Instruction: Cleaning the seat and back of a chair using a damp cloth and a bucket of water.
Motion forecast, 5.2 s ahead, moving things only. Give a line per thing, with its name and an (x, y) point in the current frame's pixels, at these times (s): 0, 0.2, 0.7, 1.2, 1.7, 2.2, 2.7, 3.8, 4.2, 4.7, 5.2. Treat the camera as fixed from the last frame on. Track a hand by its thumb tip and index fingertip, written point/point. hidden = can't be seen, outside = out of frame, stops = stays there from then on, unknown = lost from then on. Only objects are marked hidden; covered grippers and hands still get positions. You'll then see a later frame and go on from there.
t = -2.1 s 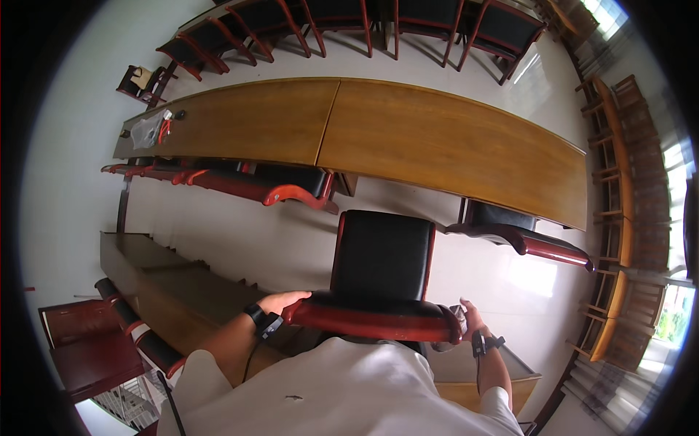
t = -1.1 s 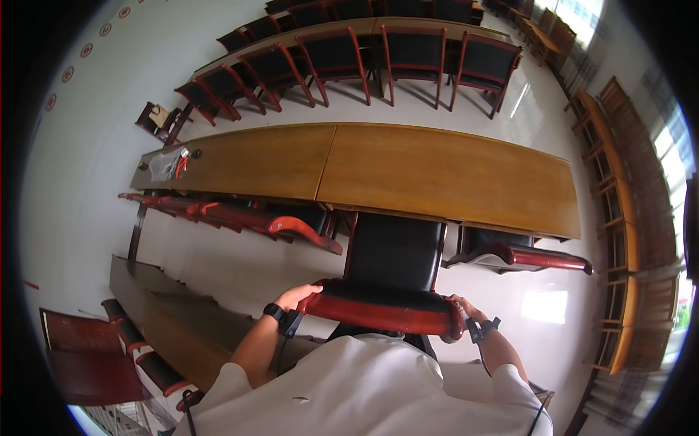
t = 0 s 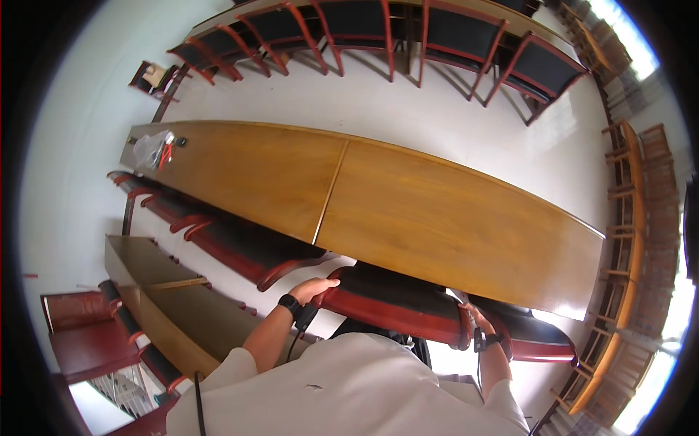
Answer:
red wooden chair with black padding: (395, 299) (403, 299) (407, 269) stops
red wooden chair with black padding: (257, 249) (257, 249) (257, 249) (257, 249) (246, 246) (257, 232) (256, 256) (246, 301) (243, 319) (243, 321) (253, 316)
gray cleaning cloth: (461, 308) (463, 304) (475, 325) (441, 357) (395, 392) (414, 385) (428, 379) (397, 375) (381, 350) (360, 317) (341, 284)
left hand: (337, 275)/(332, 289) (346, 282)/(336, 299) (334, 263)/(345, 264) (295, 323)/(300, 329) (245, 226)/(253, 237) (265, 221)/(271, 226) (257, 265)/(262, 264) (241, 337)/(246, 333) (244, 352)/(238, 349) (241, 350)/(233, 359) (243, 356)/(241, 370)
right hand: (465, 309)/(457, 303) (468, 302)/(460, 307) (492, 300)/(474, 299) (450, 362)/(443, 364) (388, 395)/(383, 380) (409, 400)/(420, 392) (417, 382)/(425, 372) (387, 377)/(393, 371) (392, 333)/(397, 334) (374, 302)/(375, 299) (343, 289)/(356, 276)

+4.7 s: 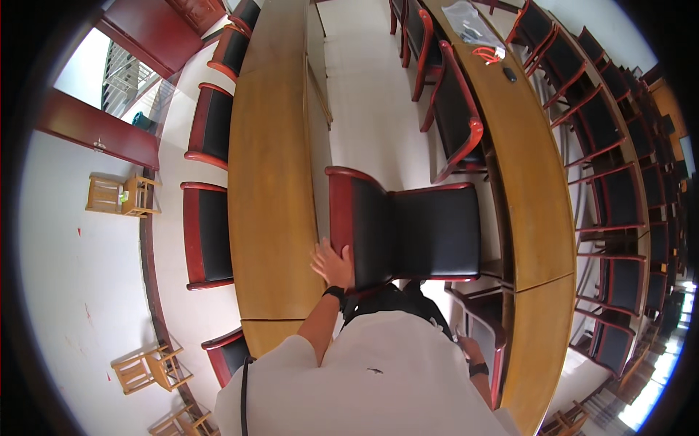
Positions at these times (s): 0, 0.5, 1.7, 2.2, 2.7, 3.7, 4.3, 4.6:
red wooden chair with black padding: (388, 234) (383, 234) (375, 248) (383, 243) stops
gray cleaning cloth: (446, 338) (462, 307) (474, 231) (478, 268) (412, 276) (404, 254) (444, 211) (440, 275)
left hand: (347, 244)/(322, 235) (329, 242)/(302, 242) (306, 262)/(288, 260) (318, 260)/(299, 256) (326, 254)/(307, 249) (325, 261)/(304, 254) stops
right hand: (457, 338)/(456, 335) (464, 314)/(472, 314) (470, 209)/(476, 223) (457, 266)/(477, 261) (407, 284)/(403, 277) (409, 266)/(399, 253) (440, 231)/(438, 215) (445, 278)/(434, 271)

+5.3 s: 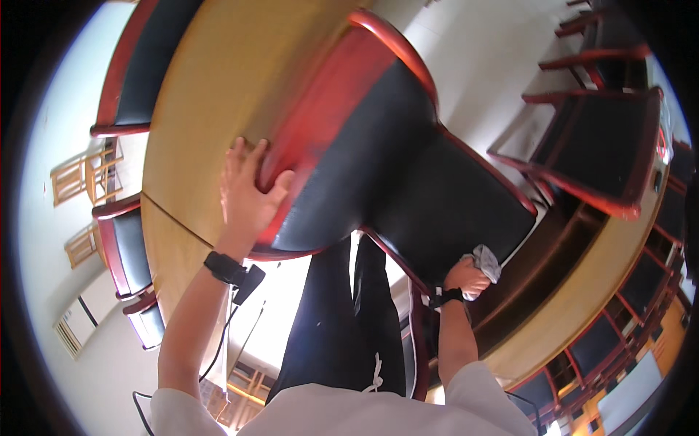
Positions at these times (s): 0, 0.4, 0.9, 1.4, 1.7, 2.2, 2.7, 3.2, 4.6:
red wooden chair with black padding: (393, 174) (386, 170) (391, 174) (402, 184) (411, 189) (400, 181) (398, 175) (394, 178) (403, 193)
gray cleaning cloth: (483, 267) (479, 163) (424, 229) (291, 218) (347, 63) (318, 153) (349, 127) (428, 112) (416, 178)
left hand: (289, 172)/(262, 140) (302, 181)/(271, 145) (306, 171)/(276, 139) (258, 164)/(277, 146) (265, 155)/(271, 130) (285, 147)/(287, 117) (267, 137)/(270, 112) (271, 135)/(273, 110) (294, 141)/(296, 118)
right hand: (472, 257)/(486, 274) (470, 167)/(483, 153) (416, 241)/(422, 231) (263, 250)/(299, 212) (322, 67)/(394, 52) (314, 189)/(329, 162) (313, 117)/(368, 114) (429, 109)/(435, 101) (423, 167)/(410, 161)

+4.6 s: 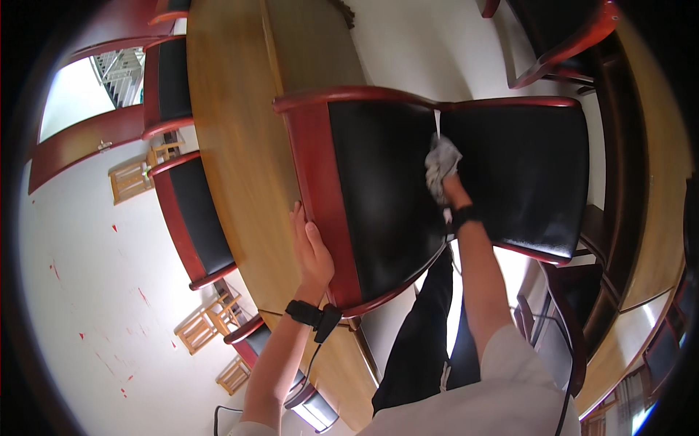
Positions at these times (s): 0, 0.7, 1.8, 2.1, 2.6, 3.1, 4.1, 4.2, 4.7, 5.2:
red wooden chair with black padding: (424, 191) (401, 190) (421, 183) (430, 178) (413, 188) (439, 186) (519, 171) (527, 178) (539, 177) (534, 168)
gray cleaning cloth: (441, 166) (475, 218) (569, 142) (563, 233) (487, 218) (401, 221) (488, 222) (490, 225) (499, 267) (482, 282)
left hand: (310, 221)/(304, 204) (295, 222)/(289, 206) (287, 224)/(279, 209) (289, 222)/(281, 206) (312, 206)/(303, 193) (328, 209)/(334, 202) (408, 149)/(449, 112) (419, 131)/(471, 97) (450, 69)/(490, 67) (466, 80)/(497, 81)
right hand: (438, 153)/(425, 157) (496, 209)/(490, 211) (564, 127)/(568, 129) (562, 204)/(556, 216) (491, 218)/(507, 197) (369, 240)/(388, 201) (438, 246)/(487, 194) (437, 247)/(488, 196) (468, 275)/(499, 250) (445, 297)/(490, 271)

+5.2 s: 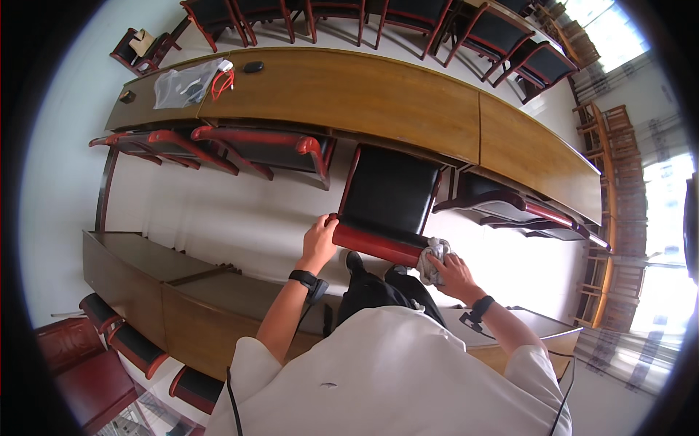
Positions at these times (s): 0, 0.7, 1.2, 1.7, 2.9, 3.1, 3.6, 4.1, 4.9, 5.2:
red wooden chair with black padding: (384, 213) (395, 223) (394, 217) (404, 219) (391, 213) (387, 212) (384, 212) (392, 212) (396, 220) (396, 235)
gray cleaning cloth: (434, 259) (347, 227) (462, 279) (456, 261) (330, 206) (326, 212) (371, 234) (439, 259) (446, 261) (475, 242)
left hand: (331, 232)/(337, 217) (323, 231)/(335, 198) (322, 227)/(332, 212) (329, 225)/(341, 211) (330, 206)/(327, 197) (325, 212)/(326, 206) (369, 240)/(367, 222) (351, 236)/(362, 221) (345, 236)/(368, 226) (348, 223)/(374, 213)
right hand: (436, 281)/(428, 254) (347, 241)/(344, 227) (456, 278)/(466, 268) (461, 261)/(463, 254) (442, 257)/(449, 246) (442, 259)/(448, 248) (366, 256)/(372, 221) (426, 276)/(440, 247) (413, 254)/(416, 251) (436, 241)/(439, 237)

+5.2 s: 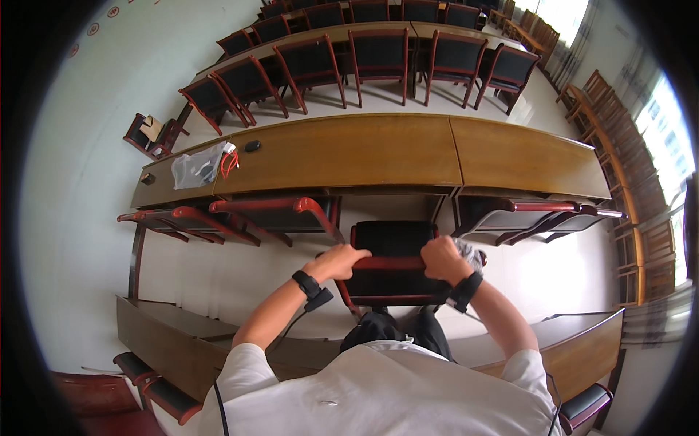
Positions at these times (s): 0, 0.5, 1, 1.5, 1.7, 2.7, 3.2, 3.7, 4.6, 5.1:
red wooden chair with black padding: (393, 267) (389, 219) (388, 200) (392, 188) (392, 187) (393, 190) (400, 189) (393, 188) stops
gray cleaning cloth: (470, 255) (460, 177) (442, 161) (429, 220) (432, 218) (399, 215) (370, 219) (425, 223) (457, 203) (439, 245)
left hand: (347, 264)/(369, 252) (362, 164)/(349, 167) (348, 145)/(335, 157) (341, 134)/(329, 146) (343, 137)/(331, 149) (339, 144)/(329, 157) (341, 135)/(332, 147) (340, 130)/(329, 141) (338, 126)/(327, 136) (336, 125)/(323, 135)
right hand: (432, 264)/(434, 260) (423, 181)/(425, 157) (426, 186)/(424, 160) (412, 233)/(419, 212) (420, 229)/(423, 211) (388, 228)/(384, 214) (359, 235)/(349, 217) (401, 235)/(406, 216) (454, 214)/(462, 200) (437, 252)/(444, 240)

